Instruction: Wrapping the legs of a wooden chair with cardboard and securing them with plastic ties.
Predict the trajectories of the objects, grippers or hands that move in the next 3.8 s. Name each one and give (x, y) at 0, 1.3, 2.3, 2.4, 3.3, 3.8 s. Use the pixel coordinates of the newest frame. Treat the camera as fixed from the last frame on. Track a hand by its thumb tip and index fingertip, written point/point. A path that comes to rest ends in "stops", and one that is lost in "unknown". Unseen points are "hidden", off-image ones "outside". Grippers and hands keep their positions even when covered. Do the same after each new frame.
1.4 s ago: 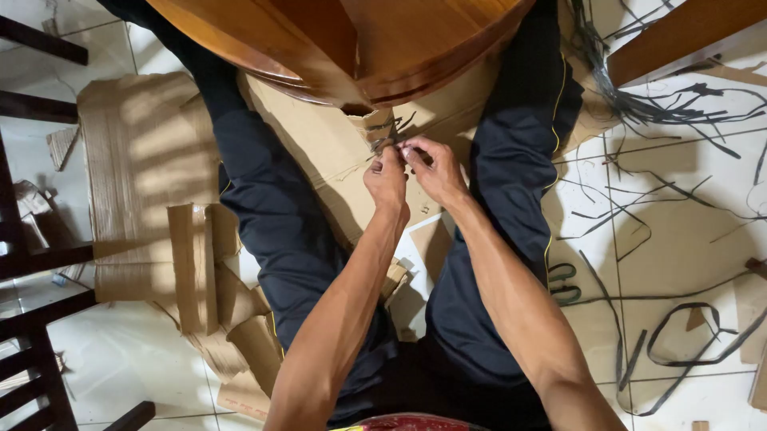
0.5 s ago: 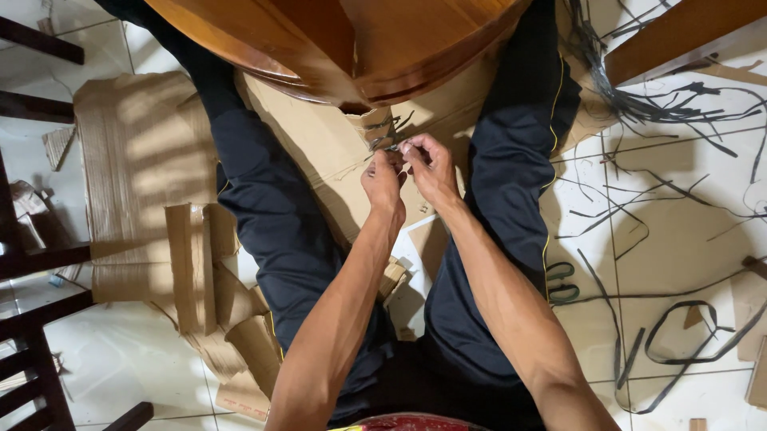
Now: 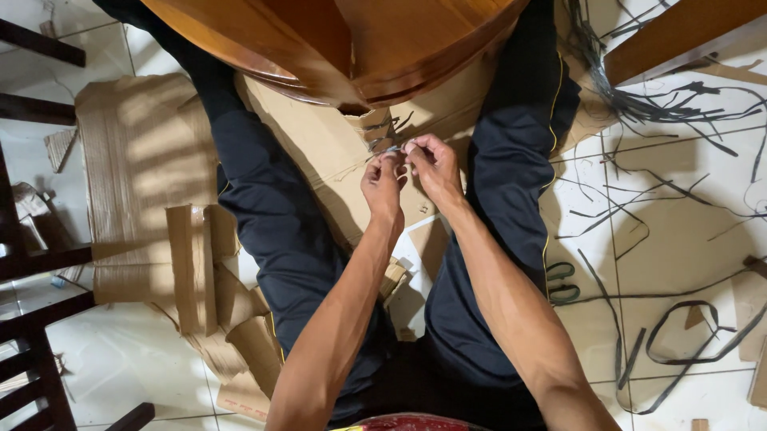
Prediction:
left hand: (395, 155)/(394, 155) (393, 148)/(395, 151) (375, 223)/(371, 221) (376, 230)/(371, 227) (382, 237)/(380, 233) (387, 235)/(384, 231)
right hand: (408, 148)/(406, 148) (409, 156)/(405, 153) (443, 145)/(445, 136) (476, 139)/(477, 126) (616, 95)/(639, 80) (697, 87)/(690, 85)

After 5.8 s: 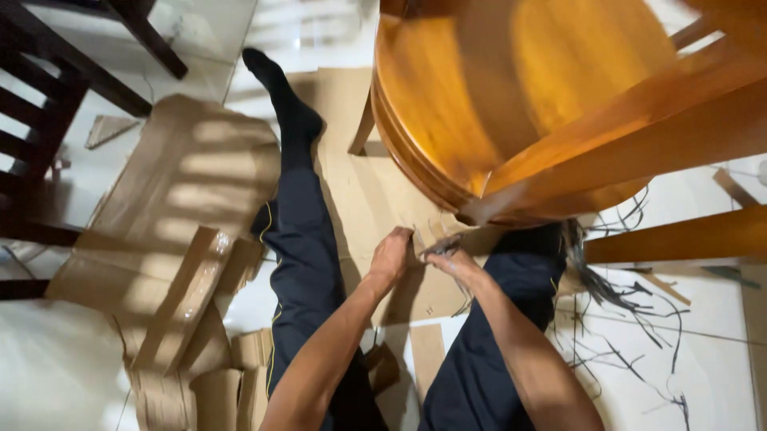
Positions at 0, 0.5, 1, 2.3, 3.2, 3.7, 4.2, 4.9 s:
left hand: (406, 246)/(413, 232) (408, 246)/(407, 248) (373, 234)/(377, 232) (405, 257)/(406, 257) (410, 265)/(412, 267) (435, 267)/(437, 266) (425, 259)/(429, 252) (425, 251)/(423, 252)
right hand: (424, 258)/(431, 259) (424, 251)/(430, 252) (436, 258)/(435, 267) (439, 263)/(434, 265) (428, 260)/(424, 253) (432, 259)/(423, 252) (430, 262)/(425, 255) (436, 258)/(438, 256)

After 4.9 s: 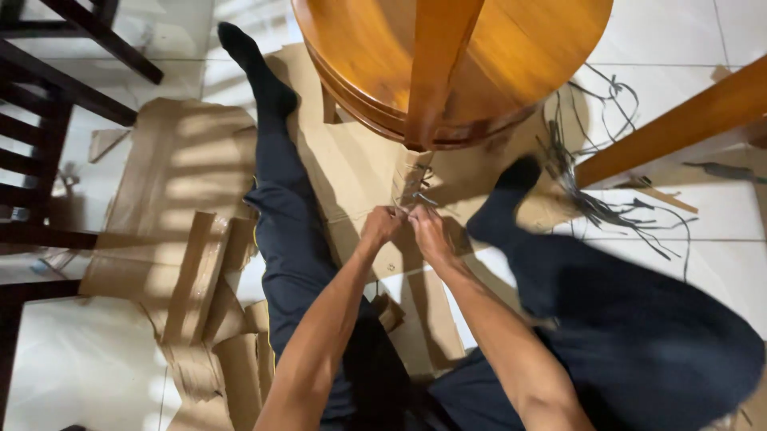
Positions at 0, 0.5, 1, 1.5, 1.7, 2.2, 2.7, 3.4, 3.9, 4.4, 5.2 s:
left hand: (402, 216)/(402, 219) (399, 215)/(397, 220) (403, 214)/(402, 220) (395, 206)/(396, 204) (394, 203)/(394, 203) (393, 209)/(393, 211) (392, 210)/(393, 212) (409, 216)/(405, 219) (406, 215)/(404, 217) stops
right hand: (410, 219)/(412, 217) (410, 221)/(411, 218) (407, 215)/(409, 212) (426, 206)/(432, 208) (436, 198)/(429, 197) (440, 187)/(431, 195) (419, 209)/(421, 207) (422, 210)/(427, 213) (417, 206)/(419, 207) (411, 216)/(410, 220) (410, 206)/(412, 209)

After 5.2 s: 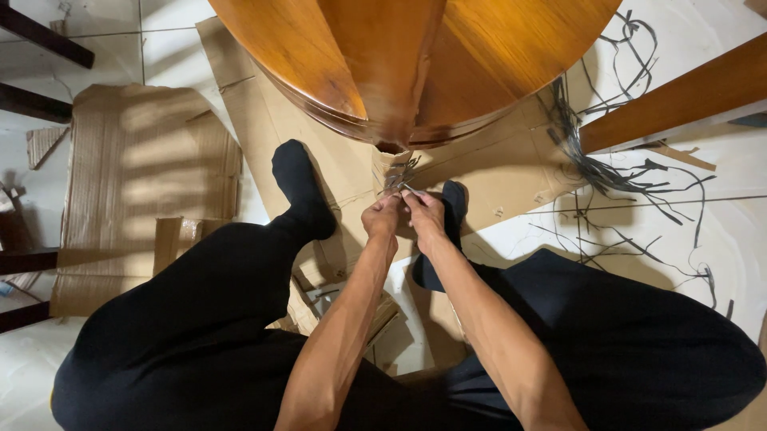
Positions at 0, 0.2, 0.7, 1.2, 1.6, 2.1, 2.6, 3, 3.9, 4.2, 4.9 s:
round wooden chair: (407, 66) (407, 66) (407, 66) (407, 66) (407, 66) (407, 66) (407, 66) (407, 66) (407, 66) (409, 37) (378, 4)
dark plastic tie: (401, 192) (402, 192) (403, 194) (403, 191) (404, 191) (438, 151) stops
left hand: (402, 193)/(396, 195) (402, 196)/(397, 196) (398, 203)/(396, 203) (395, 201)/(395, 201) (390, 207)/(382, 201) (403, 243)/(388, 234) (435, 295)/(425, 283) (406, 291)/(403, 283) (404, 192)/(370, 169) (405, 182)/(376, 160) (436, 168)/(404, 149)
right hand: (404, 193)/(407, 193) (403, 193)/(407, 192) (402, 196)/(401, 198) (420, 183)/(415, 189) (470, 191)/(471, 191) (450, 244)/(471, 234) (451, 270)/(472, 255) (411, 295)/(419, 287) (464, 208)/(471, 186) (509, 116)/(505, 111) (477, 186)/(483, 178)

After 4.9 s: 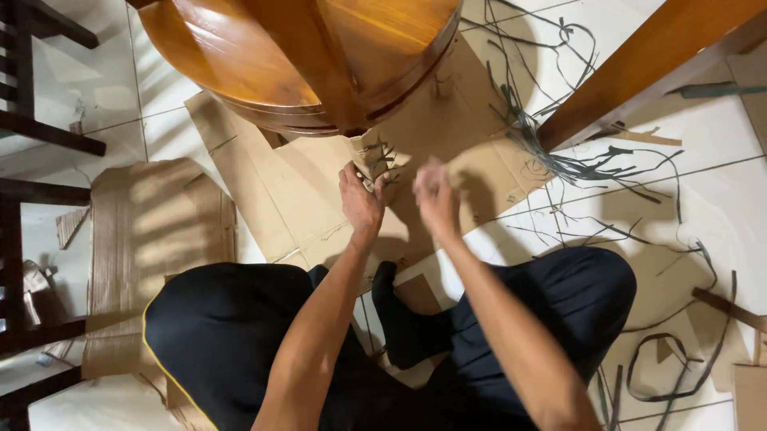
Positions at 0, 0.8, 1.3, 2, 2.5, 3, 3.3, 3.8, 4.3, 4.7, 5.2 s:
round wooden chair: (306, 60) (338, 52) (348, 53) (290, 64) stops
dark plastic tie: hidden hidden hidden hidden hidden hidden (568, 165) (565, 174) (442, 226) (437, 234) (447, 216)
left hand: (387, 175)/(358, 165) (246, 131)/(243, 126) (223, 93)/(198, 67) (197, 69)/(217, 74) (323, 168)/(325, 153) (363, 203)/(358, 183) (361, 213)/(357, 191) (384, 214)/(387, 187) (449, 213)/(444, 223) (423, 266)/(424, 270) (365, 218)/(362, 208)
right hand: (418, 180)/(427, 176) (397, 284)/(408, 271) (389, 287)/(408, 271) (421, 258)/(425, 251) (550, 177)/(553, 175) (576, 165)/(567, 156) (564, 170)/(565, 164) (548, 173)/(575, 149) (415, 278)/(408, 260) (452, 238)/(439, 234) (458, 202)/(458, 200)

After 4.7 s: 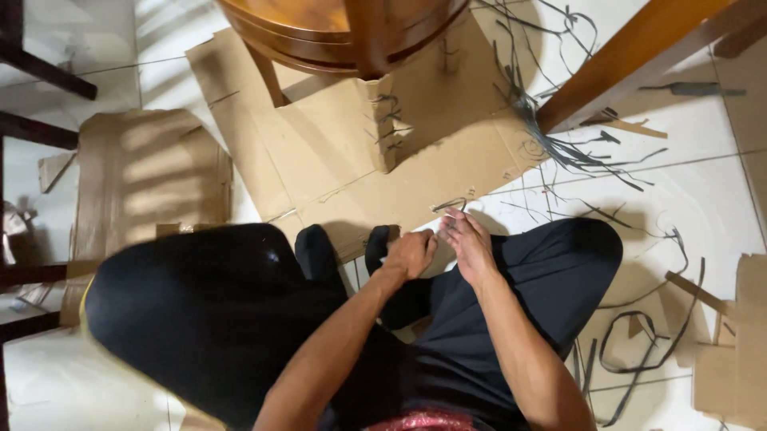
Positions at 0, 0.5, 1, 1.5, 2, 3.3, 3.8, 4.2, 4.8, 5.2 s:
dark plastic tie: (448, 208) (452, 202) (399, 193) (389, 189) (387, 182) (391, 196) (396, 187) (393, 187) (392, 195) (390, 198)
left hand: (433, 238)/(433, 243) (376, 193)/(374, 183) (387, 197)/(379, 186) (371, 192)/(363, 192) (368, 186)/(366, 183) (388, 187)/(389, 189) (393, 183)/(391, 184) (390, 190)/(388, 199) (391, 194)/(392, 198) (386, 205)/(384, 208)
right hand: (464, 212)/(450, 209) (464, 189)/(463, 187) (393, 202)/(396, 201) (386, 195)/(385, 195) (391, 187)/(391, 189) (401, 186)/(401, 187) (405, 181)/(405, 181) (403, 176)/(401, 173) (393, 182)/(393, 187) (407, 183)/(404, 184)

